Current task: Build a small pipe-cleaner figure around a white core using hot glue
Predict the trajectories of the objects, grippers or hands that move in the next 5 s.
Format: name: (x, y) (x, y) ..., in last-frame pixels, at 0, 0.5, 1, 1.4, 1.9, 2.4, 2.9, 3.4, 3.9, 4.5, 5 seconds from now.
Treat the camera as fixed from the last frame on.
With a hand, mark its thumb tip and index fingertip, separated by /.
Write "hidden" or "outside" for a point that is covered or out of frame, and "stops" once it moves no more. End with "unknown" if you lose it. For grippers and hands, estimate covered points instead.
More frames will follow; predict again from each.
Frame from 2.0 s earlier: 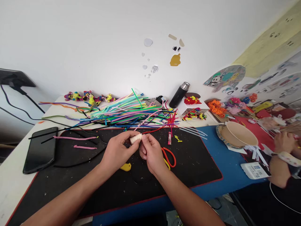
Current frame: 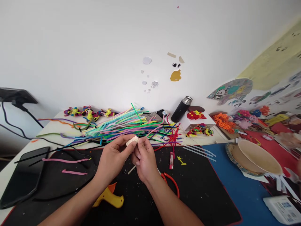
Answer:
small cream-white pipe-cleaner core: (133, 141) (138, 139) (139, 142) stops
left hand: (138, 141)/(137, 138) (142, 140)/(141, 137) (142, 144)/(140, 137) (142, 146)/(142, 139) (143, 147)/(142, 140) (143, 146)/(143, 141) (141, 147)/(139, 143) (143, 146)/(140, 138) (144, 147)/(141, 139) stops
right hand: (142, 137)/(140, 146) (146, 137)/(145, 145) (148, 140)/(146, 147) stops

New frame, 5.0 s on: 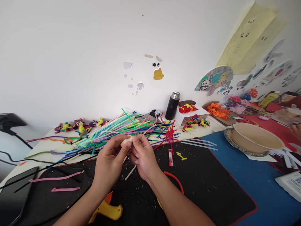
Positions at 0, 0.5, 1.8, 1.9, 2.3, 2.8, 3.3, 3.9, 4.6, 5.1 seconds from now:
small cream-white pipe-cleaner core: (127, 141) (127, 141) (127, 140) (126, 141) (127, 140) (127, 140) (128, 139) (126, 139) (122, 137) (124, 137)
left hand: (131, 143)/(130, 139) (130, 143)/(127, 139) (130, 140)/(123, 137) (130, 140)/(122, 140) (131, 140)/(129, 134) (132, 139)/(129, 138) (130, 137)/(128, 139) (131, 138)/(127, 137) (127, 138)/(123, 135) (125, 138)/(124, 131)
right hand: (135, 135)/(137, 144) (135, 137)/(137, 145) (134, 136)/(135, 145) (134, 136)/(135, 146) (135, 136)/(134, 146) (134, 136)/(131, 147) (134, 135)/(131, 151) (139, 133)/(130, 148) (132, 137)/(129, 147) (135, 134)/(137, 140)

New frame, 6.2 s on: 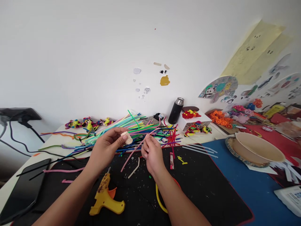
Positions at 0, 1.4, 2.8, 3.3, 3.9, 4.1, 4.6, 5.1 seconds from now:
small cream-white pipe-cleaner core: (127, 137) (132, 142) (132, 142) (131, 143) stops
left hand: (130, 135)/(128, 132) (132, 139)/(133, 135) (132, 140)/(134, 135) (128, 139)/(132, 134) (129, 139)/(132, 134) (132, 139)/(132, 135) (125, 133)/(131, 135) (131, 141)/(133, 137)
right hand: (146, 134)/(147, 142) (135, 140)/(136, 146) (136, 140)/(137, 146) (135, 141)/(136, 147) (135, 140)/(129, 149) (133, 142)/(131, 150) (134, 141)/(127, 150) (133, 141)/(129, 151)

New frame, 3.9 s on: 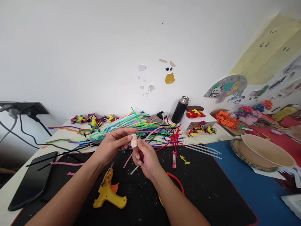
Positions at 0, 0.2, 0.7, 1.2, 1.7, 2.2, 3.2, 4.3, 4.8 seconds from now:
left hand: (133, 136)/(135, 131) (135, 136)/(135, 132) (129, 130)/(135, 132) (135, 138)/(137, 135) (134, 138)/(138, 134) (133, 136)/(135, 134) (130, 138)/(135, 135) (135, 143)/(135, 137) (136, 143)/(136, 136)

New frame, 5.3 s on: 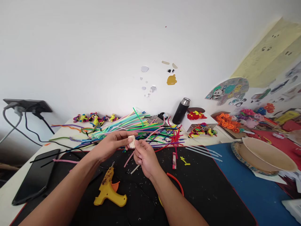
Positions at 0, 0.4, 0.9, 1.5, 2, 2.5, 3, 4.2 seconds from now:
left hand: (134, 139)/(136, 137) (136, 140)/(136, 141) (137, 141)/(137, 139) (138, 143)/(138, 139) (137, 139)/(134, 136) stops
right hand: (136, 140)/(137, 148) (136, 140)/(138, 148) (136, 140)/(138, 148) (137, 139)/(139, 147) (144, 136)/(141, 145) (141, 138)/(141, 145) stops

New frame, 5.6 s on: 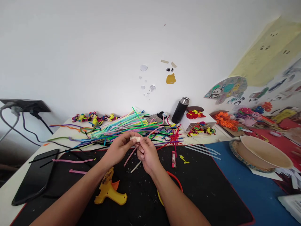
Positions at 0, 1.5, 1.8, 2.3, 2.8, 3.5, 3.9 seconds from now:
small cream-white pipe-cleaner core: (135, 139) (133, 140) (134, 139) (132, 142) (131, 140) stops
left hand: (139, 139)/(140, 138) (137, 141)/(139, 135) (137, 140)/(139, 130) (134, 139)/(137, 130) (133, 144)/(135, 139) (126, 138)/(133, 136) (127, 139)/(131, 138)
right hand: (141, 137)/(142, 143) (140, 138)/(140, 144) (140, 137)/(141, 143) (136, 139)/(136, 146) (136, 140)/(135, 146) (134, 141)/(132, 148) (133, 143)/(133, 150)

